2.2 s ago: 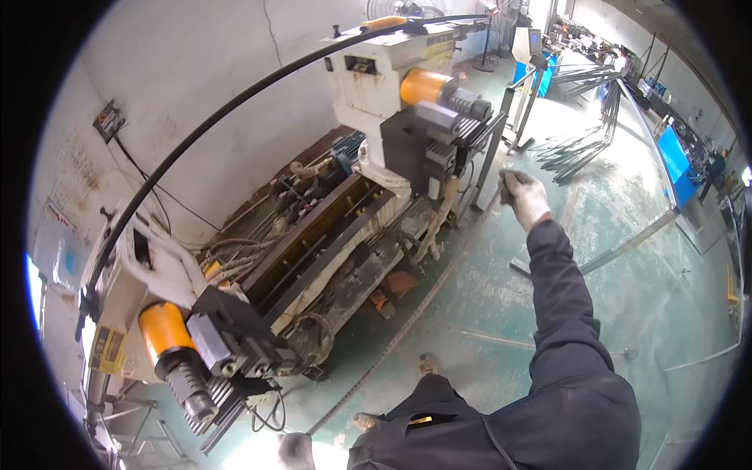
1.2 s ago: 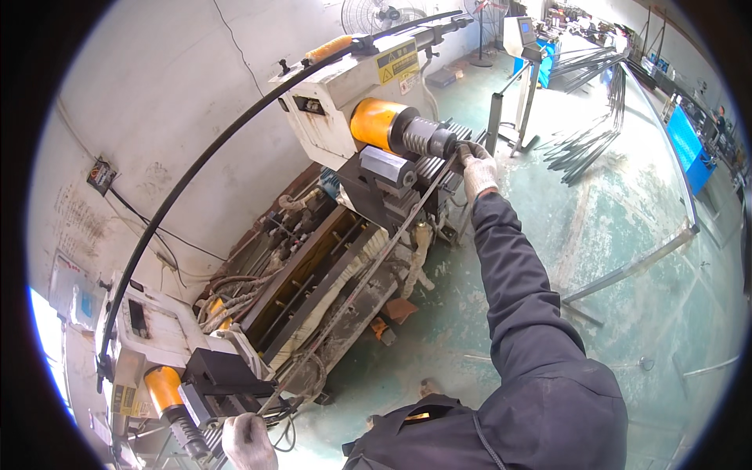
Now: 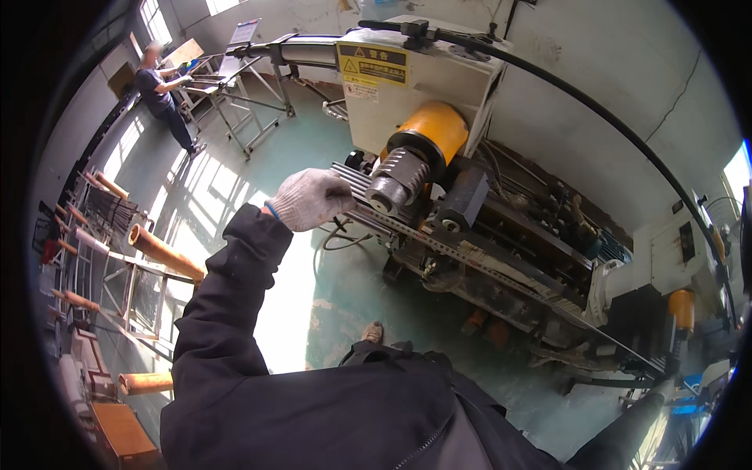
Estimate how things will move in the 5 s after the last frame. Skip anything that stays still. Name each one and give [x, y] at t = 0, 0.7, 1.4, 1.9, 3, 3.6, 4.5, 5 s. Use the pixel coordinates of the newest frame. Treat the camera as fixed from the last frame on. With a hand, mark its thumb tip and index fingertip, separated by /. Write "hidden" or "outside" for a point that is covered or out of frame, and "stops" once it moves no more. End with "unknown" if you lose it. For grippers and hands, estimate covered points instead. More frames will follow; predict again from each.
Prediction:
tape measure: [499, 273] [485, 263] [487, 262] [484, 257] [285, 168] [274, 138] [342, 28] [339, 29]
left hand: [350, 204]/[349, 196] [354, 197]/[351, 190] [358, 195]/[357, 189] [361, 197]/[360, 189] [295, 156]/[300, 167] [286, 134]/[288, 142] [350, 34]/[346, 35] [348, 34]/[343, 35]
right hand: [677, 366]/[672, 365] [678, 348]/[674, 349] [673, 349]/[671, 350] [671, 350]/[671, 352] [476, 64]/[479, 43] [445, 31]/[447, 16] [428, 10]/[431, 7] [446, 41]/[445, 37]

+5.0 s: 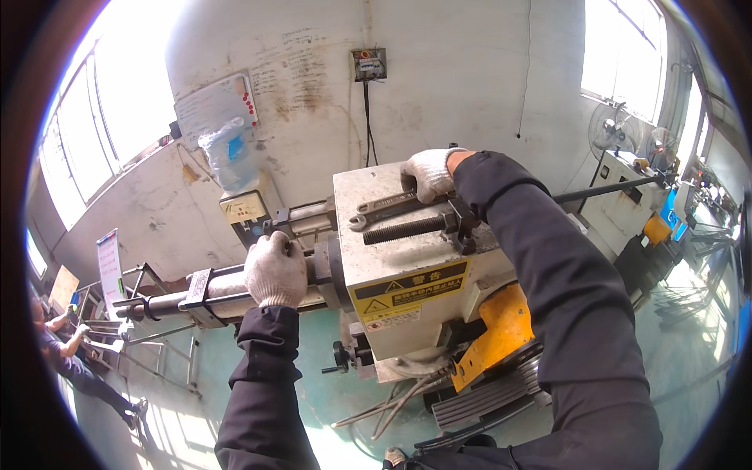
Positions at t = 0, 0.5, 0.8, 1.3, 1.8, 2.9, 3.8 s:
large adjustable wrench: [402, 197] [490, 107] [490, 128] [524, 217] [596, 166] [517, 148] hidden
dark combination spanner: [395, 211] [395, 211] [395, 211] [395, 211] [395, 211] [395, 211] [374, 219]
right hand: [431, 197]/[412, 188] [474, 56]/[471, 84] [505, 57]/[485, 104] [538, 175]/[524, 213] [646, 93]/[625, 152] [513, 75]/[524, 96] [362, 208]/[368, 185]

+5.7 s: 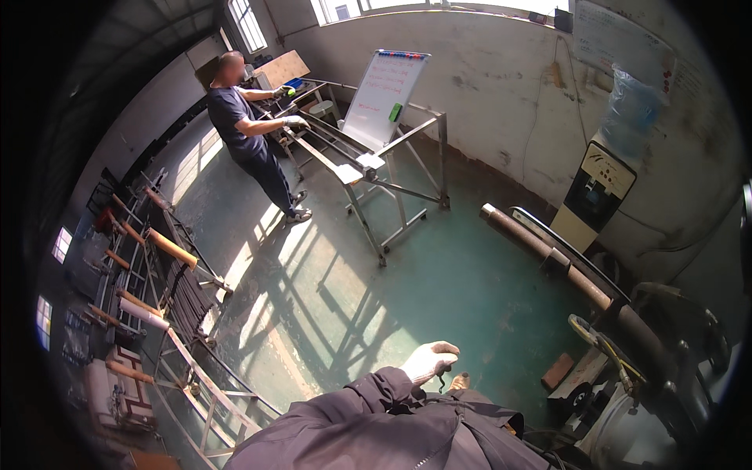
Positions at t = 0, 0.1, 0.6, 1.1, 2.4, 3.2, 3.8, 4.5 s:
tape measure: [442, 365] [443, 345] [447, 278] hidden [590, 209] [597, 229] [601, 241] [600, 243]
dark combination spanner: hidden hidden [460, 309] [464, 256] [568, 231] [611, 399] [609, 403] [607, 385]
left hand: [454, 355]/[457, 354] [456, 333]/[460, 334] [456, 277]/[455, 288] [467, 217]/[463, 224] [592, 213]/[590, 216] [594, 244]/[591, 244] [601, 247]/[596, 247] [600, 247]/[595, 245]
right hand: [691, 416]/[688, 410] [671, 411]/[662, 406] [470, 276]/[475, 271] [476, 224]/[475, 233] [571, 226]/[564, 234] [625, 395]/[620, 403] [627, 405]/[622, 414] [610, 378]/[605, 380]

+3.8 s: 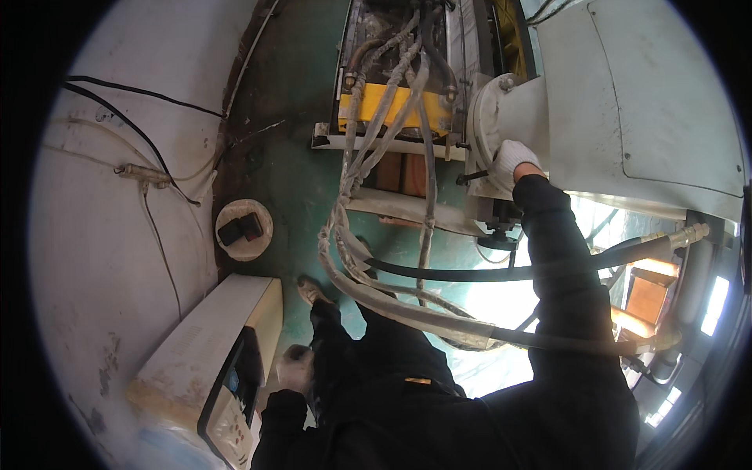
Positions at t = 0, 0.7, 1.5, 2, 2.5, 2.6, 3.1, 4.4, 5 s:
tape measure: [297, 354] [297, 351] [299, 342] [301, 344] [299, 346] [298, 345] [308, 336] [306, 334] [300, 342]
dark combination spanner: [479, 175] [468, 204] [479, 190] [477, 190] [455, 209] [454, 211] [477, 192] [479, 193] [460, 211]
left hand: [308, 352]/[308, 352] [308, 352]/[305, 352] [311, 341]/[309, 339] [314, 341]/[311, 342] [312, 342]/[308, 342] [311, 342]/[308, 342] [320, 335]/[318, 333] [320, 334]/[317, 332] [315, 340]/[311, 338]
right hand: [496, 159]/[500, 153] [475, 219]/[479, 225] [495, 195]/[500, 200] [491, 194]/[498, 200] [450, 237]/[455, 237] [455, 239]/[459, 241] [492, 200]/[499, 206] [495, 201]/[504, 207] [454, 238]/[459, 240]

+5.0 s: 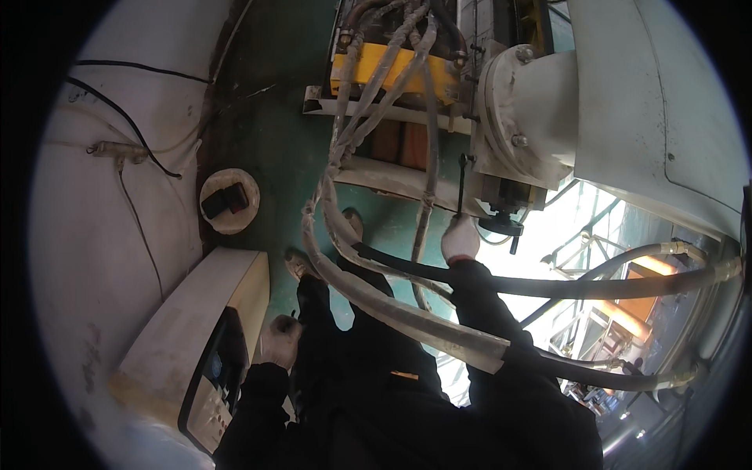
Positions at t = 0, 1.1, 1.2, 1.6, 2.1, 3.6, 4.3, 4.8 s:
tape measure: [283, 325] [290, 320] [291, 320] [292, 314] [293, 315] [293, 311] [292, 311] [295, 305]
dark combination spanner: [462, 188] [475, 180] [465, 186] [485, 190] [484, 168] [485, 169] [465, 186] [481, 185]
left hand: [299, 324]/[295, 321] [304, 320]/[302, 318] [305, 321]/[302, 319] [305, 314]/[303, 313] [307, 317]/[306, 313] [306, 312]/[304, 309] [307, 312]/[305, 309] [309, 305]/[306, 304]
right hand: [453, 217]/[458, 220] [481, 203]/[486, 209] [460, 214]/[465, 221] [498, 212]/[498, 219] [499, 175]/[507, 181] [499, 178]/[504, 180] [461, 213]/[468, 217] [496, 204]/[499, 212]

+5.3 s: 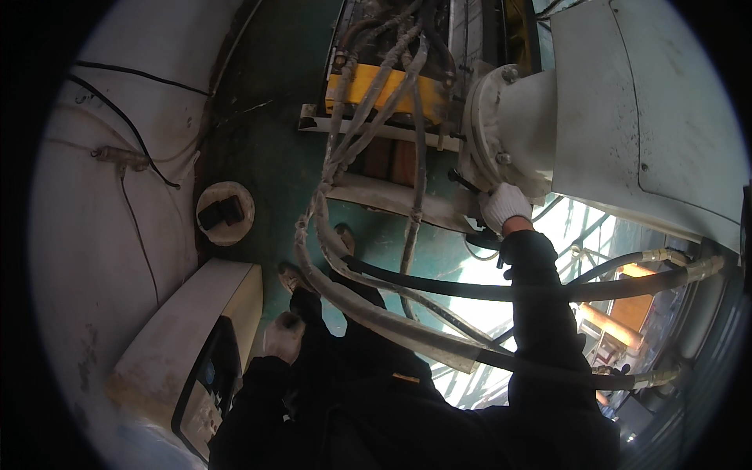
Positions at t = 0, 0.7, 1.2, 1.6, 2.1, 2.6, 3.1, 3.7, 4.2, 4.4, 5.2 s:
dark combination spanner: [469, 184] [451, 202] [471, 200] [470, 186] [469, 185] [437, 227] [469, 187] [469, 185] [452, 204] [441, 224] [469, 185]
right hand: [485, 194]/[492, 199] [443, 229]/[450, 231] [484, 218]/[487, 226] [486, 195]/[493, 201] [483, 193]/[493, 200] [443, 241]/[450, 250] [485, 195]/[492, 203] [481, 191]/[493, 198] [466, 219]/[471, 223] [453, 236]/[460, 243] [482, 192]/[493, 201]

